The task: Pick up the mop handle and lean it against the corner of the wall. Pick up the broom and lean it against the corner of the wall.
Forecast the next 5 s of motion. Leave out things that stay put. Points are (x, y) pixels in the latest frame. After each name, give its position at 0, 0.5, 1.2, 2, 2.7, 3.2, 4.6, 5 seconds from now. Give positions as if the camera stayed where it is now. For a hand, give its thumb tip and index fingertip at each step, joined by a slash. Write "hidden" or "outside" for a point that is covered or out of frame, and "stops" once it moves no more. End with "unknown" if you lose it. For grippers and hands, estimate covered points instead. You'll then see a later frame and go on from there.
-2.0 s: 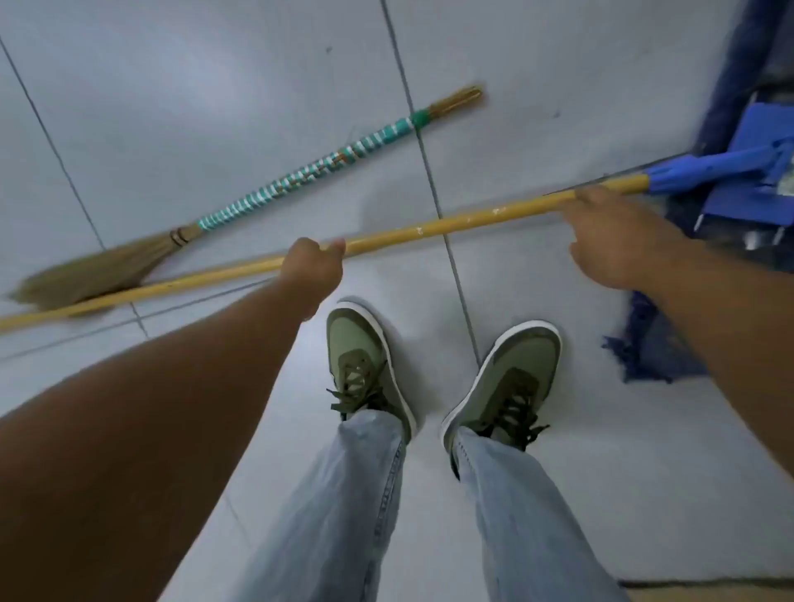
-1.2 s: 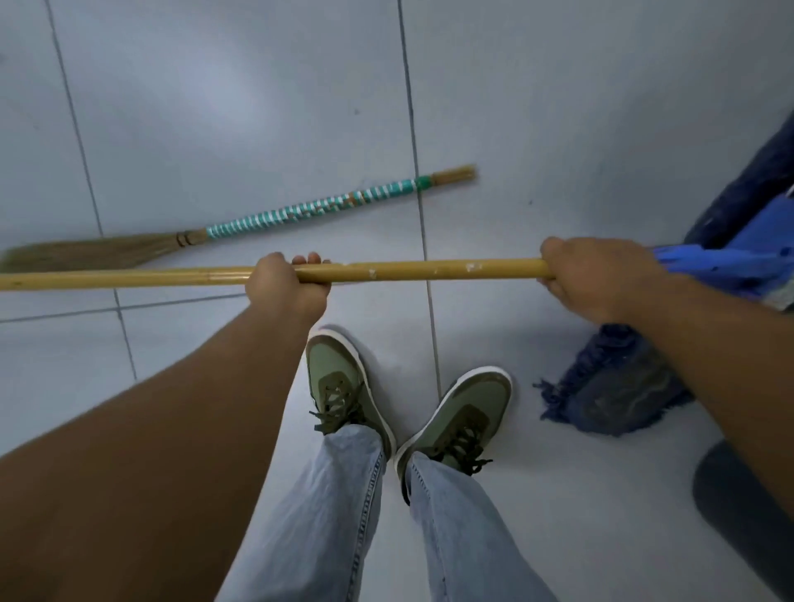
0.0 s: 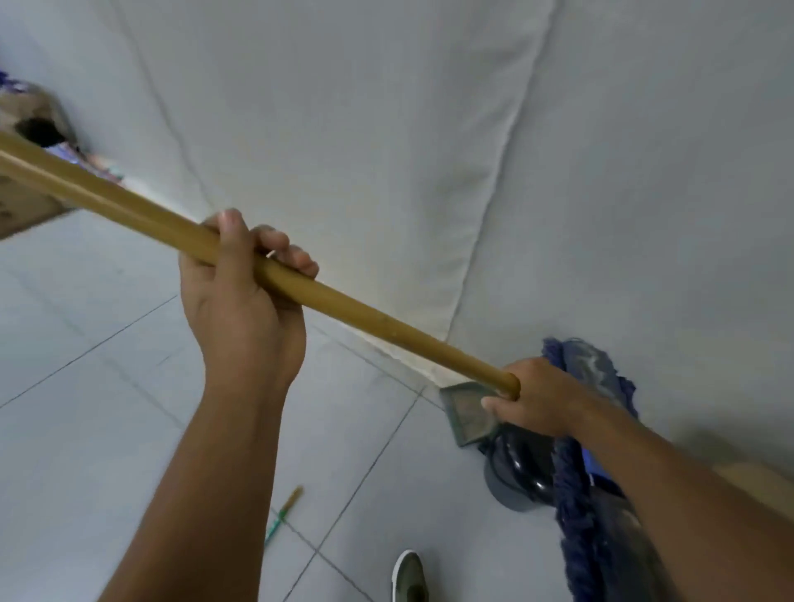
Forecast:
blue flat mop with yellow handle: (385, 328) outside hidden outside outside outside outside outside
left hand: (238, 214)/(248, 225) outside unknown
right hand: (486, 402)/(519, 405) outside outside outside outside outside outside outside

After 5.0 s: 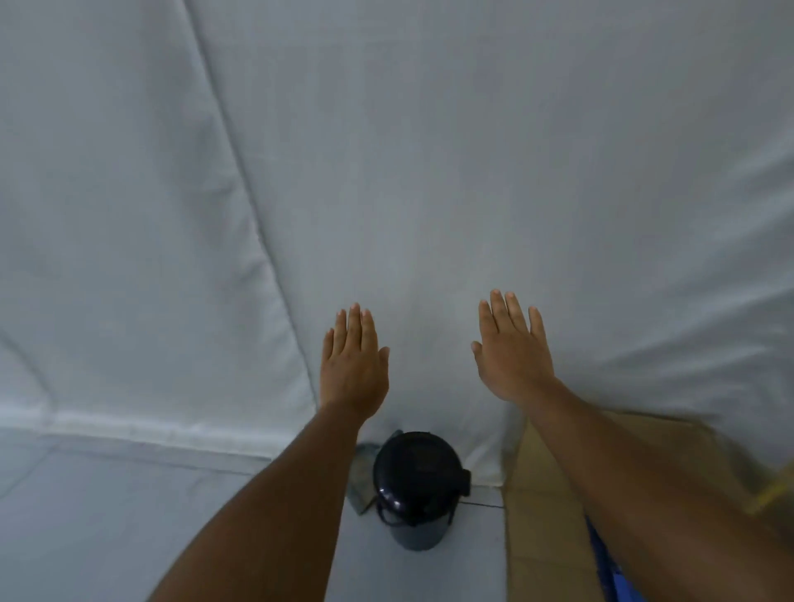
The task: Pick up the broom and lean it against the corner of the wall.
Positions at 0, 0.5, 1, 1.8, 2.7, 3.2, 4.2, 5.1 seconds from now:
straw broom with green striped handle: hidden outside outside outside outside outside (131, 473) (674, 581)
left hand: (383, 344)/(361, 307) outside outside outside outside outside (103, 490)/(137, 465) (640, 555)/(675, 562)
right hand: (477, 338)/(488, 296) (174, 415)/(173, 367) outside outside outside outside (310, 527)/(307, 487) outside

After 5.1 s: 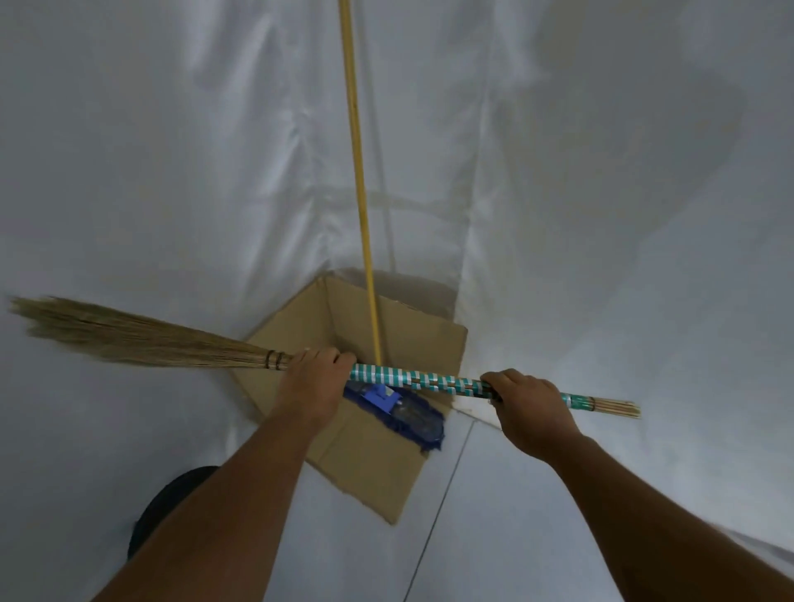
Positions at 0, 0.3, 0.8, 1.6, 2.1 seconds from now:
straw broom with green striped handle: (355, 371) (389, 373) (408, 402) (409, 469) (409, 471)
left hand: (334, 379)/(349, 361) (352, 391)/(373, 374) (397, 393)/(407, 386) (400, 464)/(404, 461) (397, 464)/(404, 461)
right hand: (492, 396)/(481, 380) (499, 408)/(494, 396) (493, 441)/(486, 435) (469, 503)/(467, 495) (466, 500)/(466, 492)

